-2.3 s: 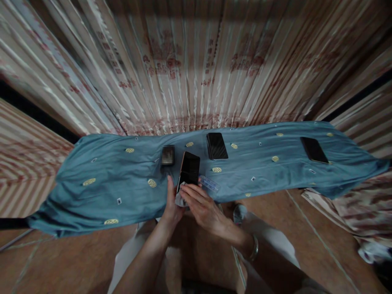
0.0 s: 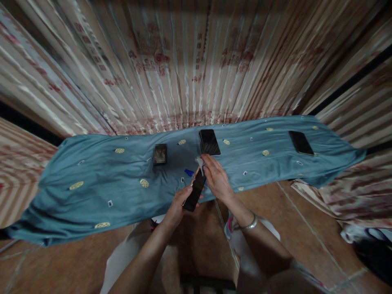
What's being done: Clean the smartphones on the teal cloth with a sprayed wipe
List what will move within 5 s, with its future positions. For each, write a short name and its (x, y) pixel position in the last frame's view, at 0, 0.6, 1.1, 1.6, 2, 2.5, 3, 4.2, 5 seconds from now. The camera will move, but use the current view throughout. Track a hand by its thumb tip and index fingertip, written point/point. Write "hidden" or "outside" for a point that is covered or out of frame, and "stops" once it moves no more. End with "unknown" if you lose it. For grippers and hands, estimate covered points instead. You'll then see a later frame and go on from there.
flip phone with checkered case: (196, 187) (192, 182) (189, 179) (181, 174) (175, 169) (172, 166) (172, 167) (173, 167) (186, 170)
small grey wipe: (200, 164) (207, 161) (200, 173) (193, 179) (189, 190) (187, 190) (184, 193) (181, 185) (186, 177)
left hand: (193, 186)/(202, 188) (186, 184)/(197, 182) (181, 179)/(192, 178) (172, 175)/(181, 173) (164, 171)/(182, 168) (166, 168)/(178, 165) (177, 174)/(173, 162) (178, 171)/(175, 164) (179, 173)/(190, 172)
right hand: (206, 167)/(200, 155) (207, 163)/(202, 162) (199, 168)/(198, 172) (192, 177)/(194, 185) (186, 182)/(188, 191) (188, 180)/(186, 183) (187, 184)/(182, 186) (183, 189)/(180, 183) (186, 178)/(188, 179)

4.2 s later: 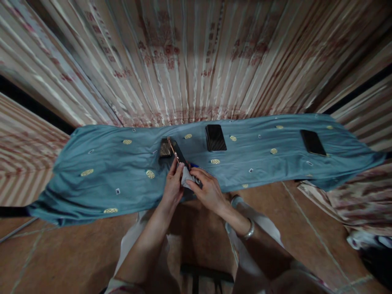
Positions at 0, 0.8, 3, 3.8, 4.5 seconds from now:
flip phone with checkered case: (179, 159) (191, 163) hidden (203, 174) (201, 173)
small grey wipe: (186, 177) (191, 170) (204, 156) (217, 153) (218, 154)
left hand: (184, 163)/(180, 157) (184, 166)/(195, 165) unknown
right hand: (187, 181)/(185, 175) (191, 170)/(193, 172) (203, 160)/(208, 148) (216, 151)/(213, 153) (217, 153)/(216, 152)

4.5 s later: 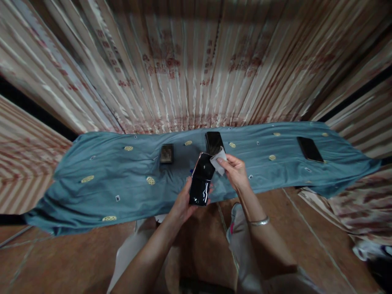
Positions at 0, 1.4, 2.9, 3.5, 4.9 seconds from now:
flip phone with checkered case: (202, 179) (183, 180) (194, 189) (191, 185) (192, 169)
small grey wipe: (219, 161) (197, 184) (198, 178) (199, 172) (202, 171)
left hand: (191, 177)/(206, 179) (168, 170)/(183, 165) (183, 172)/(200, 175) (182, 174)/(193, 174) (191, 178)/(185, 163)
right hand: (217, 160)/(216, 159) (197, 186)/(191, 181) (202, 182)/(194, 174) (204, 180)/(199, 167) (198, 167)/(198, 167)

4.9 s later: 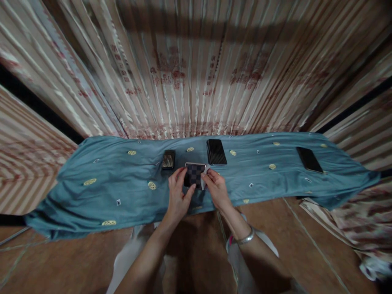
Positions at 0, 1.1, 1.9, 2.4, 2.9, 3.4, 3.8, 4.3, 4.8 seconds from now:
flip phone with checkered case: (195, 175) (187, 184) (180, 177) (178, 177) (180, 178) (175, 182) (177, 182) (170, 182) (169, 184)
small grey wipe: (204, 177) (185, 174) (188, 176) (184, 182) (185, 183) (177, 192) (173, 194) (175, 190) (178, 189)
left hand: (194, 184)/(188, 169) (185, 181)/(183, 172) (186, 183)/(173, 169) (183, 181)/(172, 169) (178, 179)/(174, 171) (172, 175)/(175, 177) (168, 173)/(181, 178) (161, 175)/(174, 172) (161, 179)/(173, 172)
right hand: (200, 174)/(200, 173) (193, 188)/(185, 171) (190, 189)/(186, 173) (191, 190)/(183, 179) (192, 192)/(185, 181) (186, 203)/(176, 188) (185, 206)/(172, 194) (190, 201)/(175, 188) (188, 202)/(179, 186)

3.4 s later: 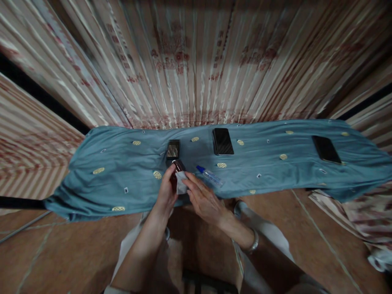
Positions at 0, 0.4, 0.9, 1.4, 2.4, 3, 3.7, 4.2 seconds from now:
flip phone with checkered case: (179, 171) (181, 172) (174, 172) (173, 174) (178, 172) (176, 175) (189, 184) (187, 178)
small grey wipe: (181, 182) (178, 184) (179, 180) (182, 178) (188, 177) (200, 176) (192, 176) (176, 187)
left hand: (176, 165)/(179, 167) (172, 163)/(185, 168) (165, 165)/(178, 162) (165, 169)/(177, 162) (170, 166)/(180, 160) (170, 170)/(181, 164) (181, 173)/(189, 173) (179, 174)/(185, 177)
right hand: (191, 192)/(180, 177) (190, 195)/(176, 183) (194, 191)/(179, 178) (192, 192)/(183, 176) (196, 187)/(188, 172) (205, 172)/(202, 163) (198, 177)/(188, 171) (184, 195)/(171, 184)

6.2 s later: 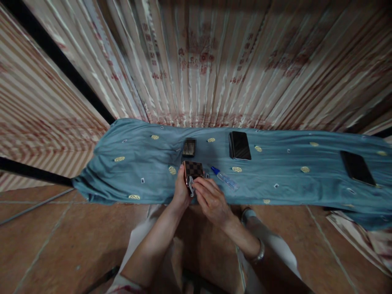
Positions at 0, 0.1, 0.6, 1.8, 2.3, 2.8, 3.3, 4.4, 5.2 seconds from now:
flip phone with checkered case: (194, 175) (193, 173) (193, 173) (202, 177) (197, 176) (193, 174) (195, 176) hidden (202, 170)
small grey wipe: (191, 186) (193, 185) (201, 180) (197, 184) (194, 189) (202, 182) (202, 182) (210, 176) (207, 174)
left hand: (183, 165)/(193, 168) (182, 164)/(193, 167) (182, 163)/(194, 165) (194, 168)/(199, 173) (187, 165)/(196, 170) (182, 163)/(192, 165) (186, 164)/(194, 170) unknown
right hand: (199, 191)/(189, 184) (201, 190)/(191, 184) (208, 186)/(198, 179) (204, 188)/(194, 185) (201, 192)/(191, 188) (209, 187)/(200, 182) (207, 187)/(197, 181) (208, 176)/(208, 167) (205, 182)/(206, 166)

